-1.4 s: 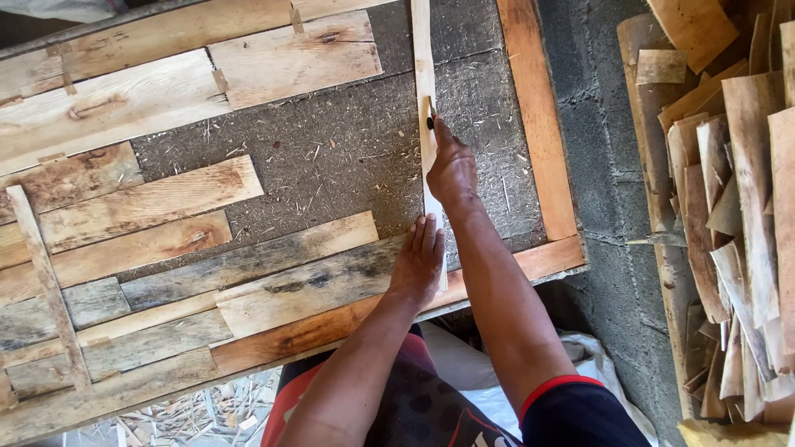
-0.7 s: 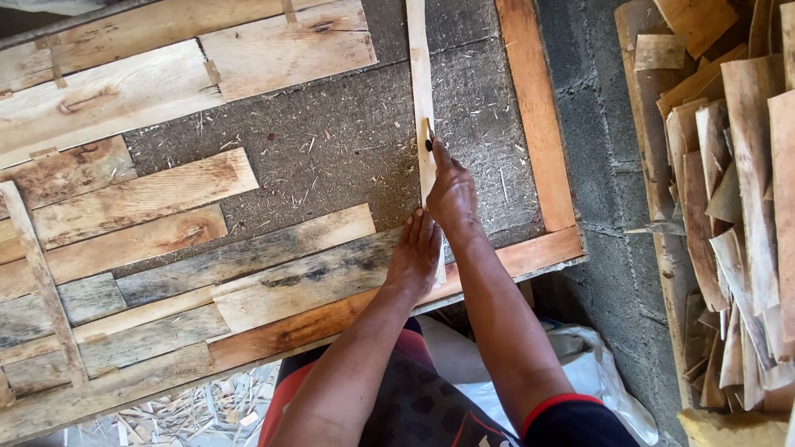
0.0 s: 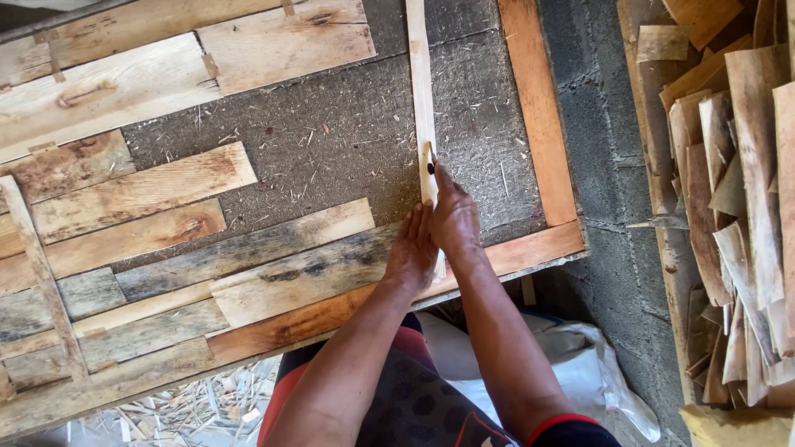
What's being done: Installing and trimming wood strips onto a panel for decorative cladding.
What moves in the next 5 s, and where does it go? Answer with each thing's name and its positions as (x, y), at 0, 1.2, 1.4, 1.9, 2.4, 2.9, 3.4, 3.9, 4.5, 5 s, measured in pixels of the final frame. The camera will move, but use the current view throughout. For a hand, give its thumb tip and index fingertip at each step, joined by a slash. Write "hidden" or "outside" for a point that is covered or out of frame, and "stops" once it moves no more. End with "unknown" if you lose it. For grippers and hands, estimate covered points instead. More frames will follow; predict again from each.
red utility knife: (432, 165) (453, 113) (448, 115) (449, 123) (449, 144) (451, 170) (452, 198) (463, 253) (529, 137) (534, 145)
long pale wood strip: (425, 122) (445, 66) (444, 68) (445, 68) (445, 79) (445, 74) (445, 78) (445, 79) (453, 63) (462, 39)
left hand: (424, 240)/(439, 208) (448, 201)/(447, 155) (455, 205)/(453, 155) (443, 184)/(451, 152) (442, 193)/(446, 150) (437, 201)/(441, 152) (438, 204)/(442, 153) (435, 193)/(443, 156) (435, 234)/(419, 191) (435, 245)/(415, 200)
right hand: (450, 204)/(446, 161) (467, 145)/(468, 101) (455, 143)/(466, 104) (468, 155)/(466, 114) (473, 171)/(465, 134) (483, 206)/(469, 160) (476, 230)/(470, 194) (482, 281)/(477, 248) (517, 172)/(529, 127) (462, 119)/(477, 115)

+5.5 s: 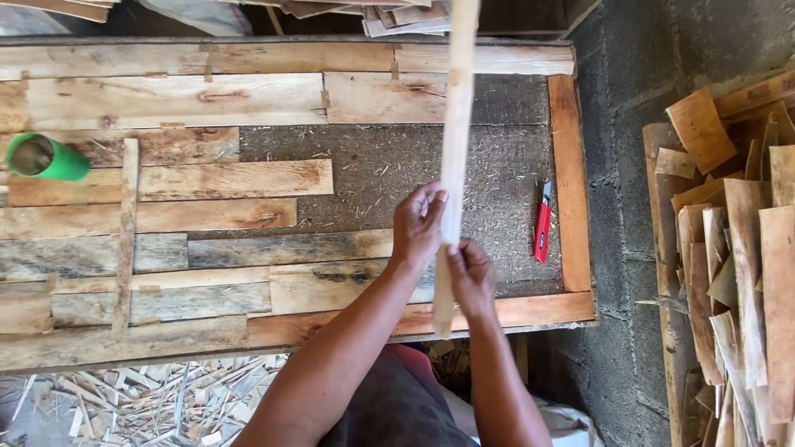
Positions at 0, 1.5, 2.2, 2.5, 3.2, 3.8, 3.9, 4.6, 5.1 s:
long pale wood strip: (456, 143) (222, 211) (217, 232) (196, 239) (115, 242) (119, 280) (123, 287) (159, 325) (110, 415)
thin pale wood sliver: hidden hidden (277, 201) (267, 194) (288, 110) (429, 296) (442, 291) (363, 176) (145, 128)
left hand: (441, 197)/(446, 187) (201, 201)/(213, 198) (197, 207)/(204, 211) (164, 205)/(181, 208) (26, 200)/(43, 199) (13, 278)/(32, 264) (22, 290)/(43, 277) (105, 318)/(121, 316) (51, 440)/(67, 425)
right hand: (448, 250)/(444, 245) (207, 211)/(207, 208) (187, 195)/(179, 198) (178, 199)/(174, 202) (220, 155)/(219, 162) (298, 303)/(303, 292) (321, 290)/(326, 282) (265, 248)/(233, 244) (107, 313)/(98, 309)

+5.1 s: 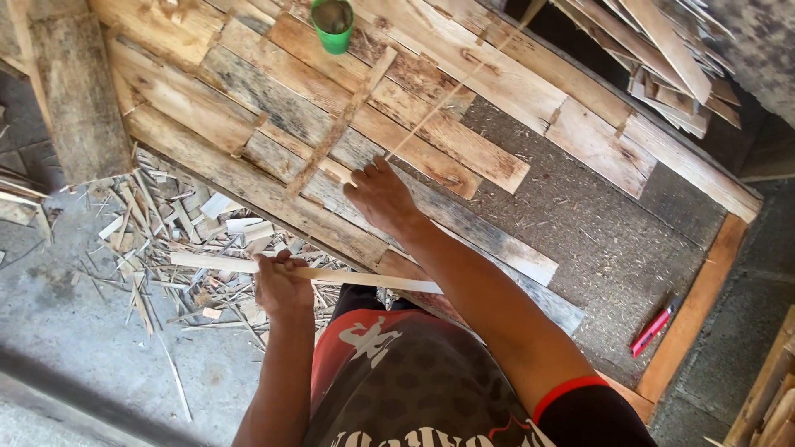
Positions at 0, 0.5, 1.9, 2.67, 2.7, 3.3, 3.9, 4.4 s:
long pale wood strip: (308, 273) (358, 259) (540, 239) (530, 236) (531, 237) (524, 235) stops
thin pale wood sliver: (466, 78) (372, 120) stops
left hand: (255, 259)/(269, 255) (286, 241)/(304, 239) (435, 211)/(443, 184) (431, 217)/(453, 184) stops
right hand: (361, 197)/(353, 189) (350, 271)/(343, 249) (528, 237)/(526, 224) (534, 241)/(538, 228) (537, 244)/(541, 230) (582, 273)/(581, 272) (581, 269)/(576, 275) (577, 273)/(579, 265)

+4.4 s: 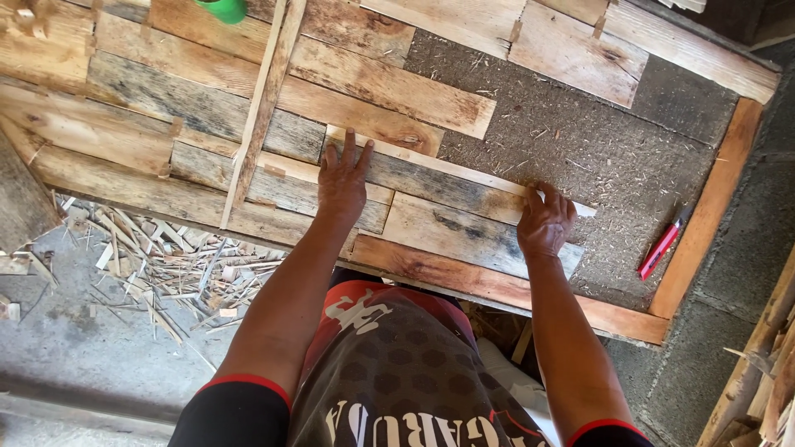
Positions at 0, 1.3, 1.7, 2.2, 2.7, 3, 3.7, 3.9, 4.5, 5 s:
red utility knife: (663, 245) (663, 245) (663, 245) (663, 245) (667, 244) (662, 243) (544, 223) stops
left hand: (349, 182)/(370, 140) (368, 179)/(386, 137) (487, 220)/(512, 197) (491, 213)/(523, 196) (492, 215)/(526, 200) (494, 218)/(526, 204) (495, 224)/(531, 203) (496, 226)/(532, 203) (492, 225)/(531, 201) (495, 218)/(531, 200)
right hand: (528, 195)/(530, 185) (514, 209)/(529, 184) (511, 209)/(526, 187) (530, 229)/(531, 200) (638, 256)/(670, 252) (641, 267)/(657, 257) (536, 253)/(549, 223) stops

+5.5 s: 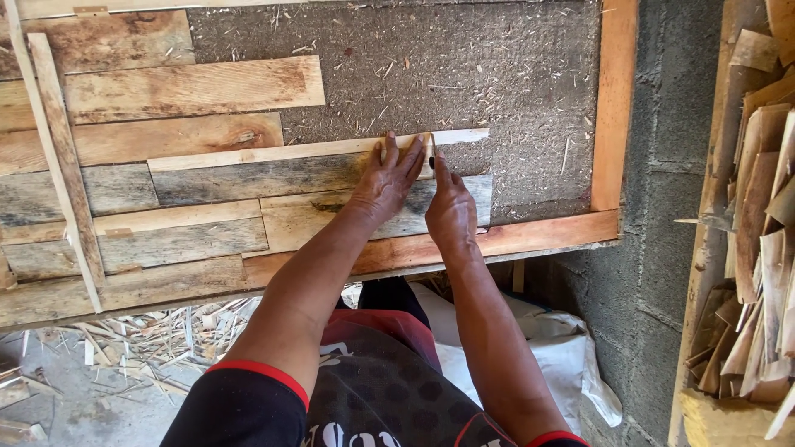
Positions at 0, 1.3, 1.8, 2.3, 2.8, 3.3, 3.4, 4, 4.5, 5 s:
red utility knife: (434, 161) (437, 172) (440, 156) (439, 154) (441, 154) (439, 152) (439, 154) (436, 158) (480, 167) (546, 131)
right hand: (449, 199)/(444, 153) (452, 214)/(445, 167) (453, 187)/(453, 153) (451, 189)/(452, 148) (452, 192)/(453, 149) (450, 187)/(451, 145) (452, 187)/(451, 145) (453, 195)/(448, 147) (490, 199)/(483, 161) (503, 139)/(503, 110)

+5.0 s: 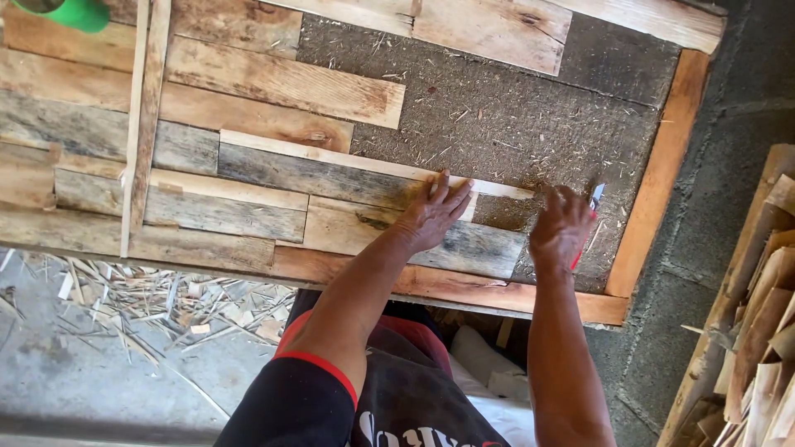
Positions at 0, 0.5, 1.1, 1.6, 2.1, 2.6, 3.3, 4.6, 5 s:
red utility knife: (588, 223) (588, 223) (588, 223) (588, 223) (597, 213) (605, 204) (471, 181) (393, 173) (390, 169)
long pale wood strip: (373, 164) (369, 158) (356, 151) (351, 143) (349, 150) (352, 150) (348, 150) stops
left hand: (447, 221)/(467, 192) (451, 220)/(473, 188) (454, 214)/(477, 184) (456, 196)/(462, 175) (350, 167)/(325, 137) (346, 168)/(319, 135) stops
right hand: (542, 211)/(549, 186) (500, 193)/(505, 180) (529, 184)/(533, 172) (478, 178)/(478, 156) (561, 184)/(578, 172) (590, 212)/(607, 210) (477, 185)/(479, 162) (414, 174)/(398, 152) (407, 174)/(397, 146)

